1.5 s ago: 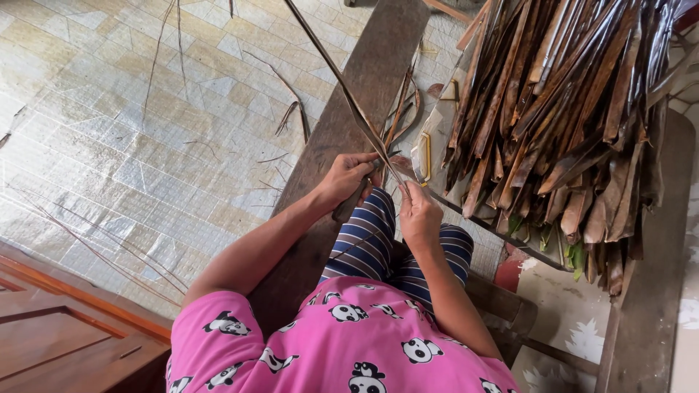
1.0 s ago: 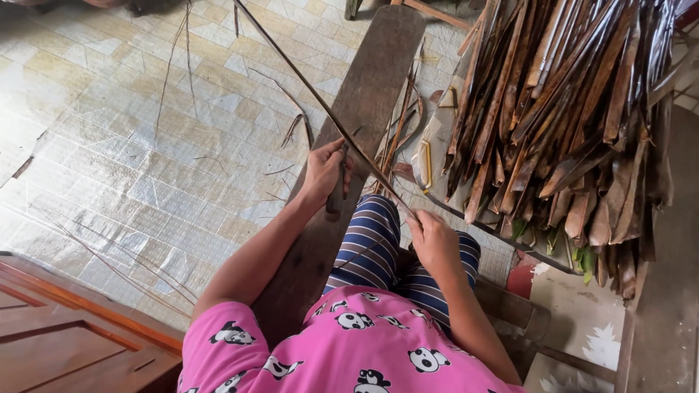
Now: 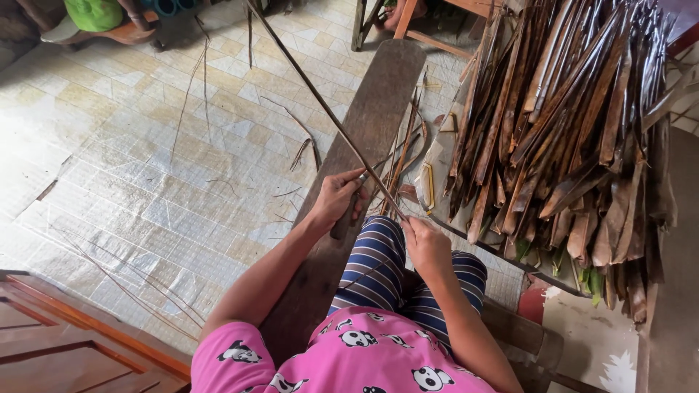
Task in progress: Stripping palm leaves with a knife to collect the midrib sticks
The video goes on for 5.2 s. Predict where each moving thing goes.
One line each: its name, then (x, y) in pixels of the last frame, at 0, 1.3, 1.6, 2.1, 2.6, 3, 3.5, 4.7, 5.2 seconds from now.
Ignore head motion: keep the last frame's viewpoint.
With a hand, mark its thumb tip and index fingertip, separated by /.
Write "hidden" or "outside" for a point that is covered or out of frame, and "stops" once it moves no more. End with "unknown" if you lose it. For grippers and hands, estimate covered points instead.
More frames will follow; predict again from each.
knife with dark wooden handle: (352, 202) (322, 148) (312, 129) (274, 102) (315, 187) (379, 205) (362, 179) stops
long brown palm leaf: (336, 123) (386, 193) (388, 194) (392, 212) (419, 185) (401, 151) (407, 142) (409, 137) hidden
thin palm midrib stick: hidden hidden hidden hidden hidden hidden (366, 119) (362, 123) (361, 135)
left hand: (359, 182)/(366, 170) (331, 130)/(339, 123) (321, 112)/(328, 111) (277, 86)/(285, 79) (342, 156)/(340, 160) (401, 195)/(395, 208) (373, 173)/(375, 174) (378, 177)/(377, 178) (379, 176)/(376, 181)
right hand: (401, 225)/(404, 219) (458, 310)/(452, 318) (469, 323)/(459, 329) (503, 352)/(491, 360) (441, 272)/(431, 273) (397, 210)/(392, 225) (397, 187)/(390, 187) (394, 178)/(393, 168) (394, 212)/(388, 213)

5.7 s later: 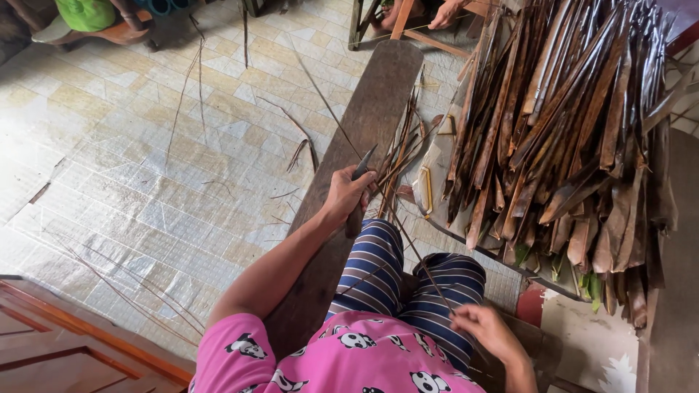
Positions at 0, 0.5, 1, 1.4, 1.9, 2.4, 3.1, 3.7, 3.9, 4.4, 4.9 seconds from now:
knife with dark wooden handle: (358, 183) (358, 184) (361, 192) (360, 189) (362, 195) (361, 195) (358, 198) (356, 198) (355, 197) (342, 185) (343, 184)
thin palm midrib stick: (382, 196) (391, 210) (388, 201) (396, 213) (397, 217) (397, 212) (397, 215) (397, 219) (396, 220) (398, 234) (413, 248)
left hand: (374, 173)/(372, 182) (379, 176)/(375, 187) (382, 185)/(377, 195) (381, 177)/(382, 177) (372, 173)/(379, 167) (372, 173)/(377, 166) (373, 175)/(380, 167) (373, 175)/(379, 168) (373, 175)/(378, 168) (354, 160)/(359, 153) (353, 159)/(358, 152)
right hand: (454, 320)/(448, 321) (461, 316)/(461, 325) (391, 215)/(394, 203) (394, 217)/(394, 216) (399, 219)/(395, 218) (401, 218)/(399, 215) (400, 219)/(397, 217) (399, 223)/(394, 223) (399, 225)/(394, 224) (405, 242)/(399, 244) (424, 261)/(418, 264)

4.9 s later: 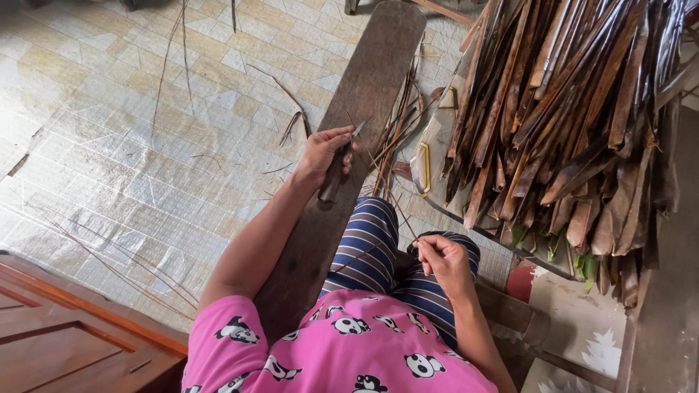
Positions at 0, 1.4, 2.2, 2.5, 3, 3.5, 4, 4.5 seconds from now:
knife with dark wooden handle: (339, 163) (355, 176) (344, 169) (344, 169) (311, 145) (353, 176) (347, 174) (331, 163)
thin palm midrib stick: (411, 230) (403, 193) (393, 199) (396, 208) (408, 221) (403, 194) (397, 192) (407, 214)
left hand: (350, 136)/(355, 128) (372, 155)/(377, 144) (356, 141)/(359, 135) (358, 142)/(360, 135) (311, 115)/(312, 108) (369, 153)/(375, 144) (364, 149)/(367, 143) (343, 133)/(347, 127)
right hand: (422, 243)/(415, 247) (406, 195)/(406, 193) (397, 203)/(398, 202) (401, 214)/(401, 214) (413, 227)/(411, 228) (405, 196)/(406, 195) (401, 195)/(400, 195) (410, 218)/(408, 217)

